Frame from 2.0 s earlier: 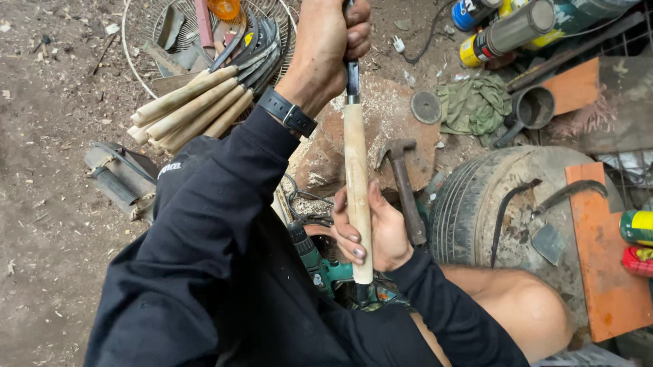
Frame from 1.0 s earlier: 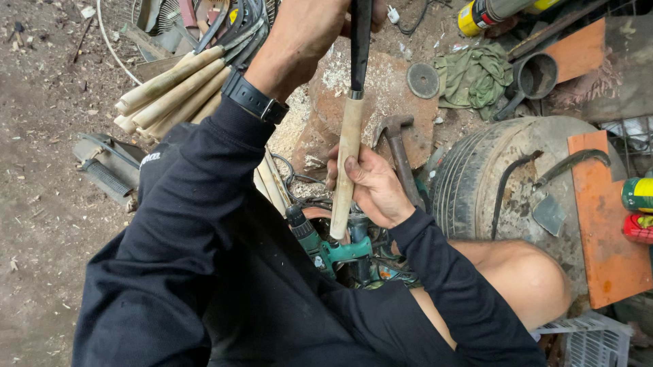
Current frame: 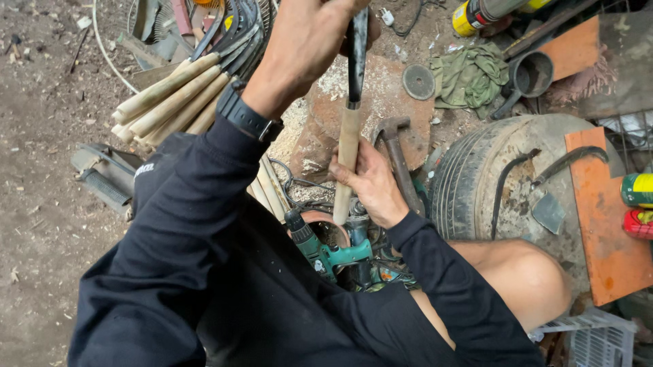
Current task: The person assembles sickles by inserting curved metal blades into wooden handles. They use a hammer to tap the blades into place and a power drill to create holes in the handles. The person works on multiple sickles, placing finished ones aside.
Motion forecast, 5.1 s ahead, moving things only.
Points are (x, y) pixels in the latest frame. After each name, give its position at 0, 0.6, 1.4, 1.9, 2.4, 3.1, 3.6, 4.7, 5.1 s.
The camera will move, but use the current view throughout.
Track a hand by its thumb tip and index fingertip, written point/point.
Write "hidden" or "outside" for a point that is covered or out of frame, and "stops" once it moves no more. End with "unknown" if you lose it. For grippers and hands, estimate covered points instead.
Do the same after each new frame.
sickle with pale wooden handle: (351, 118) (408, 101) (387, 116) (371, 118) (346, 118) (352, 138) (356, 148) (382, 114) (377, 108)
left hand: outside/(368, 13) (445, 122)/(427, 114) (422, 67)/(406, 63) (395, 43)/(390, 44) (338, 18)/(350, 32) (392, 35)/(392, 38) (438, 65)/(441, 42) outside outside/(395, 14)
right hand: (332, 168)/(336, 146) (351, 148)/(358, 132) (351, 138)/(373, 122) (332, 153)/(358, 120) (337, 171)/(337, 131) (330, 182)/(334, 158) (349, 135)/(359, 128) (347, 133)/(355, 125) (360, 137)/(355, 131)

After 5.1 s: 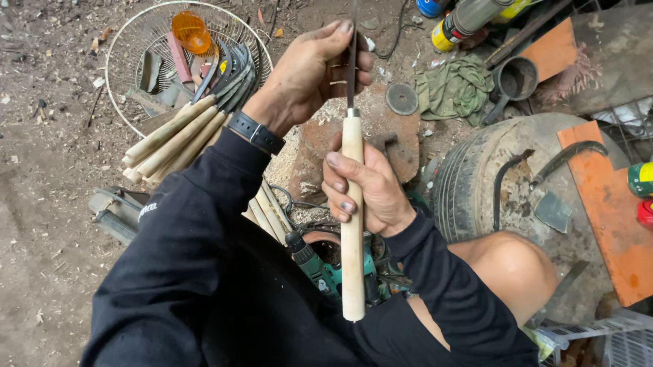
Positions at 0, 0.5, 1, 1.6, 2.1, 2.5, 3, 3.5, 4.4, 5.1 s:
sickle with pale wooden handle: (352, 127) (347, 133) (337, 141) (356, 140) (346, 150) (349, 147) (345, 141) (352, 131) (418, 58) (331, 108)
left hand: (343, 26)/(359, 43) (339, 12)/(353, 34) (333, 9)/(352, 42) (387, 85)/(390, 78) (345, 50)/(363, 89) (366, 69)/(380, 73) (386, 59)/(377, 62) (430, 42)/(432, 27) (372, 57)/(381, 67) (290, 14)/(315, 32)
right hand: (337, 155)/(333, 150) (326, 165)/(336, 156) (317, 164)/(332, 150) (329, 156)/(345, 145) (314, 167)/(339, 154) (318, 166)/(335, 152) (324, 162)/(332, 145) (360, 100)/(372, 83) (449, 74)/(398, 77) (342, 128)/(333, 164)

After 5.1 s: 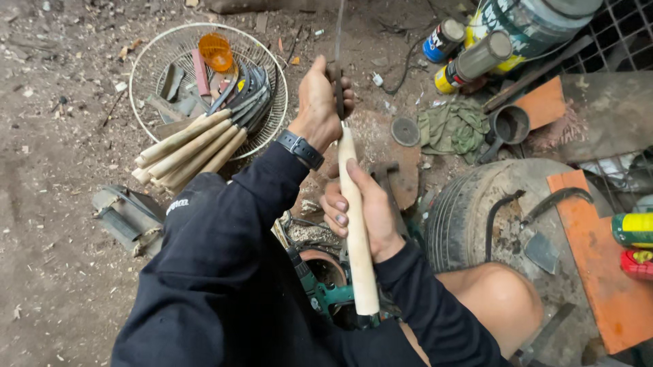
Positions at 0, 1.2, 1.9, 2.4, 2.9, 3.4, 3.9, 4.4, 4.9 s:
sickle with pale wooden handle: (346, 139) (368, 151) (373, 157) (382, 177) (386, 181) (381, 165) (376, 165) (380, 124) (388, 113)
left hand: (317, 54)/(338, 71) (373, 80)/(370, 71) (383, 92)/(374, 88) (409, 117)/(402, 111) (432, 121)/(415, 110) (393, 89)/(385, 88) (388, 91)/(385, 87) (341, 66)/(345, 64) (343, 75)/(348, 72)
right hand: (356, 158)/(344, 190) (347, 185)/(353, 184) (354, 180)/(363, 171) (352, 187)/(356, 191) (354, 211)/(346, 194) (409, 164)/(360, 175) (350, 188)/(348, 182) (347, 190)/(354, 195) (374, 175)/(363, 187)

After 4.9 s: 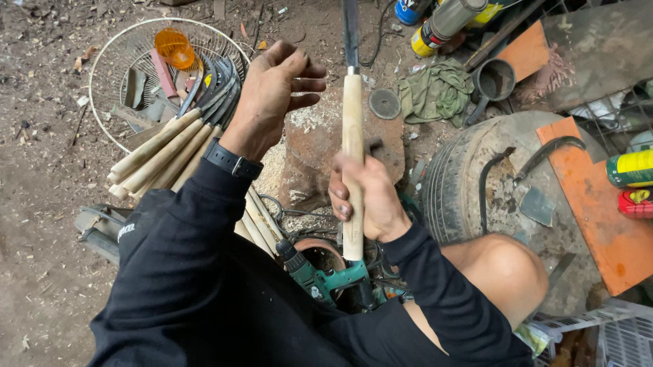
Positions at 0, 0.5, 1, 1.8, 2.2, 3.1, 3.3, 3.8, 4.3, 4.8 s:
sickle with pale wooden handle: (352, 88) (347, 92) (344, 94) (355, 137) (353, 140) (330, 136) (331, 135) (322, 129) (313, 144) (318, 147)
left hand: (300, 54)/(306, 49) (336, 91)/(342, 82) (331, 93)/(335, 84) (362, 98)/(362, 86) (368, 102)/(365, 93) (323, 57)/(334, 71) (325, 57)/(333, 67) (312, 52)/(323, 60) (282, 23)/(293, 33) (284, 25)/(299, 35)
right hand: (348, 155)/(339, 169) (381, 137)/(335, 160) (370, 135)/(332, 156) (321, 168)/(329, 159) (316, 167)/(321, 158) (310, 170)/(315, 166) (308, 158)/(317, 154) (303, 166)/(307, 165) (300, 186)/(304, 184) (299, 184)/(307, 181)

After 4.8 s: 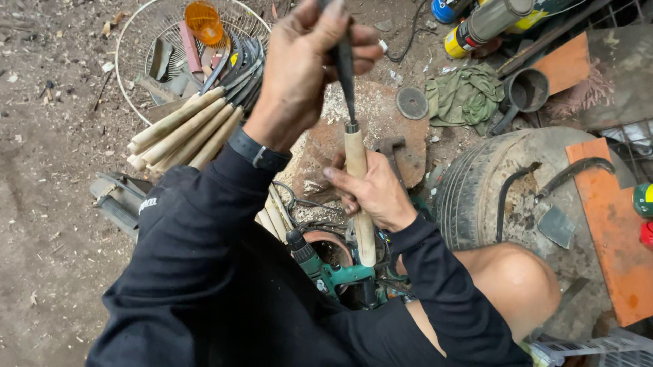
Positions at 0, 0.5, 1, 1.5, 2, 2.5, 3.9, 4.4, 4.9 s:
sickle with pale wooden handle: (353, 139) (363, 143) (362, 147) (382, 126) (372, 129) (378, 113) (348, 83) (363, 76) (363, 76)
left hand: (338, 7)/(350, 19) (370, 49)/(381, 54) (382, 65)/(394, 62) (423, 99)/(435, 78) (405, 110)/(414, 102) (409, 111)/(418, 103) outside/(345, 3) (314, 12)/(342, 40) (355, 100)/(359, 96)
right hand: (328, 174)/(336, 172) (332, 173)/(335, 167) (335, 175)/(339, 169) (360, 143)/(358, 142) (355, 146)/(357, 147) (355, 140)/(362, 128) (339, 160)/(343, 146) (381, 129)/(358, 134) (351, 136)/(338, 137)

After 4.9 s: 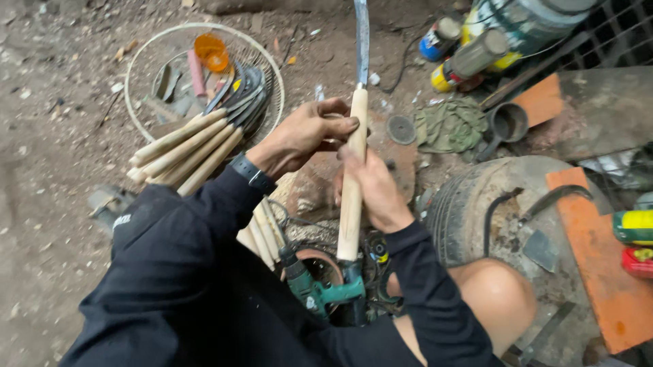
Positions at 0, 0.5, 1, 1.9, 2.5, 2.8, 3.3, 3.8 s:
sickle with pale wooden handle: (360, 100) (329, 87) (259, 94) (223, 112) (225, 123) stops
left hand: (351, 118)/(355, 115) (323, 111)/(328, 104) (241, 117)/(239, 105) (207, 147)/(207, 117) (271, 163)/(269, 164) (375, 211)/(388, 194) (394, 225)/(377, 224) (365, 257)/(371, 235)
right hand: (346, 150)/(335, 151) (317, 198)/(316, 173) (319, 210)/(321, 190) (332, 220)/(332, 201) (363, 213)/(365, 205) (398, 211)/(402, 210) (411, 231)/(418, 228) (480, 265)/(484, 265)

